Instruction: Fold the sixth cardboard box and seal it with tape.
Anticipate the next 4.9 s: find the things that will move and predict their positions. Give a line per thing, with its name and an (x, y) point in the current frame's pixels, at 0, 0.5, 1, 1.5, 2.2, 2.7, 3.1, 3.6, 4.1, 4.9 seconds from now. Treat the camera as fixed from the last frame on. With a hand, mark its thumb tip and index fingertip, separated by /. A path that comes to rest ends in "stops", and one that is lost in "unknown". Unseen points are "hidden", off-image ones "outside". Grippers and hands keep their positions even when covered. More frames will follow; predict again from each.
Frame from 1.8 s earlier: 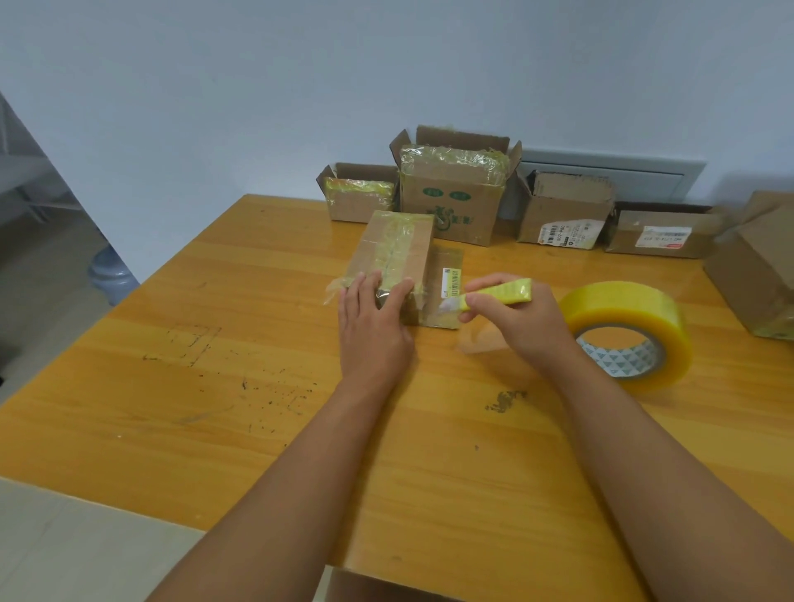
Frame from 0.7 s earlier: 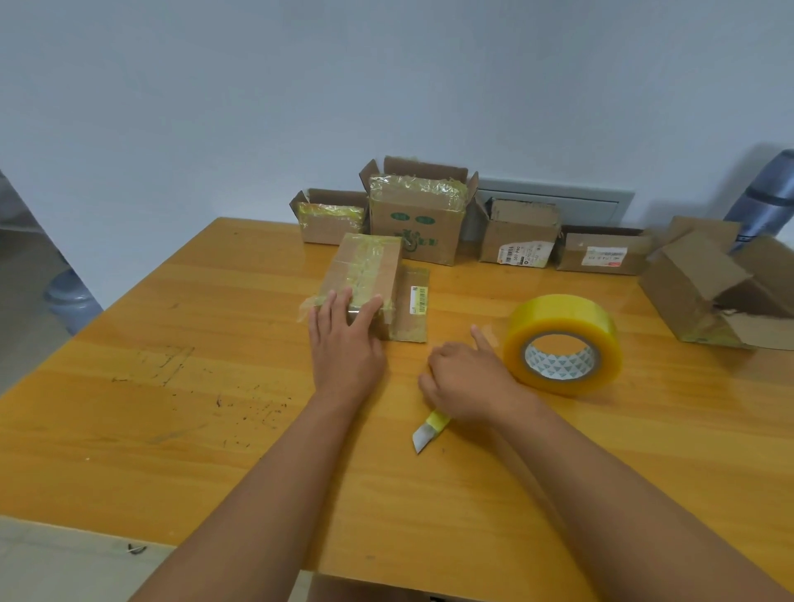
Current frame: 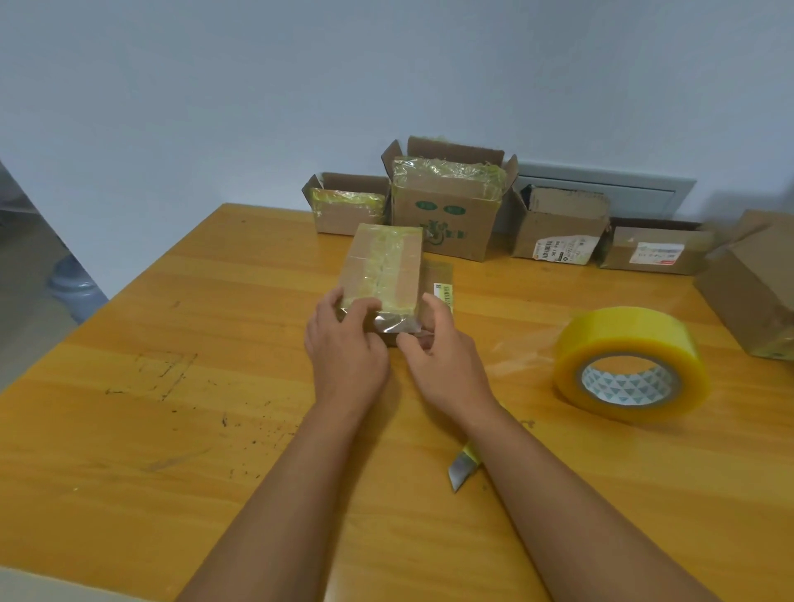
small taped cardboard box with white label: (387, 278) (378, 278) (380, 285) (381, 286) (382, 284) (379, 288) (371, 293) (362, 287) stops
left hand: (363, 339)/(376, 306) (354, 320)/(328, 290) (379, 319)/(370, 305) (367, 329)/(370, 310) (377, 328)/(373, 309) (374, 327)/(369, 315) (379, 341)/(359, 321) (369, 344)/(362, 312) (371, 331)/(361, 308) (384, 325)/(364, 317)
right hand: (401, 333)/(419, 290) (396, 346)/(407, 302) (399, 320)/(410, 302) (408, 317)/(403, 306) (398, 328)/(404, 314) (409, 327)/(407, 307) (395, 337)/(396, 312) (393, 347)/(393, 302) (394, 350)/(387, 317) (391, 359)/(381, 322)

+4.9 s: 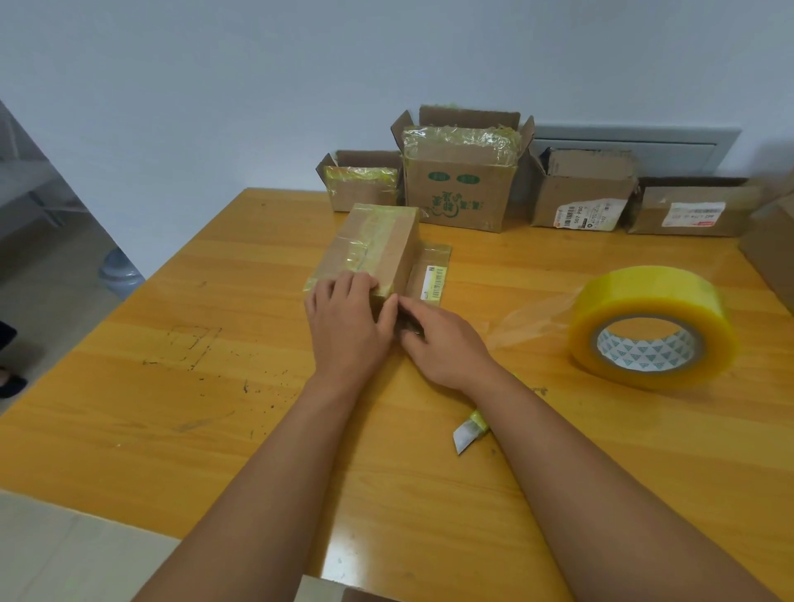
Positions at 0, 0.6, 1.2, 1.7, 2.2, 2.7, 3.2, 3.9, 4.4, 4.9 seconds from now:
small taped cardboard box with white label: (372, 258) (368, 264) (371, 262) (381, 252) (377, 258) (382, 254) (389, 260) (393, 263) (350, 237) (339, 273)
left hand: (393, 296)/(374, 289) (346, 296)/(315, 265) (364, 298)/(343, 274) (365, 289)/(367, 290) (355, 281)/(353, 275) (363, 283)/(356, 286) (356, 289)/(357, 291) (350, 291)/(355, 298) (318, 257)/(288, 244) (313, 332)/(332, 296)
right hand: (402, 329)/(392, 294) (392, 321)/(398, 272) (412, 298)/(420, 266) (424, 281)/(428, 257) (420, 287)/(421, 264) (428, 280)/(439, 247) (432, 285)/(432, 287) (439, 282)/(437, 293) (375, 304)/(374, 290) (414, 160)/(453, 147)

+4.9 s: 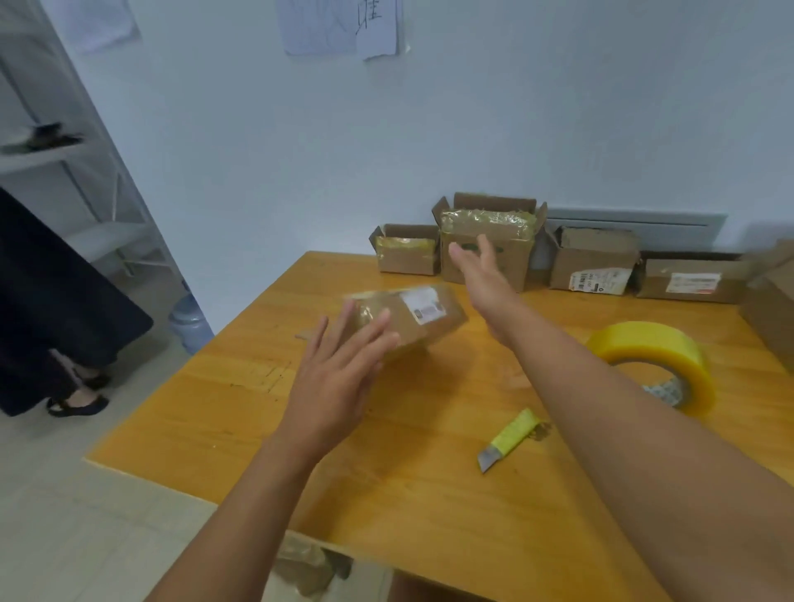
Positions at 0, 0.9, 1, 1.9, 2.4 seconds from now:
small taped cardboard box with white label: (399, 318) (371, 337) (371, 341) (368, 335) (364, 329)
left hand: (378, 360)/(394, 333) (325, 367)/(336, 360) (329, 376)/(351, 349) (339, 362)/(281, 338) (320, 351)/(298, 348)
right hand: (454, 240)/(482, 230) (433, 346)/(426, 343) (435, 357)/(406, 334) (418, 321)/(447, 314) (413, 354)/(415, 346)

